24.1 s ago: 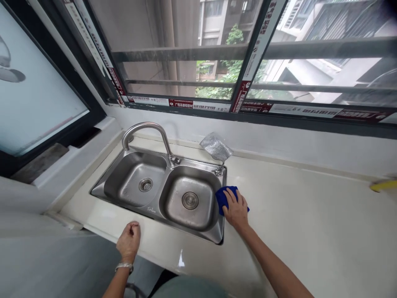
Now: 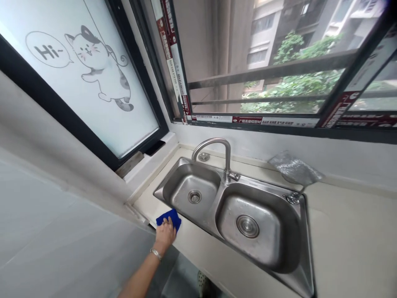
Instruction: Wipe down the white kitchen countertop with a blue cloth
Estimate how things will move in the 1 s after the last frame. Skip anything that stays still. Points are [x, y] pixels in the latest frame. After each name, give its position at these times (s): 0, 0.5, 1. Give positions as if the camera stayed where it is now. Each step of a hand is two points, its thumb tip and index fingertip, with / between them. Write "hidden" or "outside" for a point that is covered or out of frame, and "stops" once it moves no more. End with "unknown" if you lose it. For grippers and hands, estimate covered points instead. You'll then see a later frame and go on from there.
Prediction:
blue cloth: [169, 220] [209, 242] [246, 256]
left hand: [173, 228]/[170, 218] [213, 258]/[211, 238] [245, 253]/[243, 250]

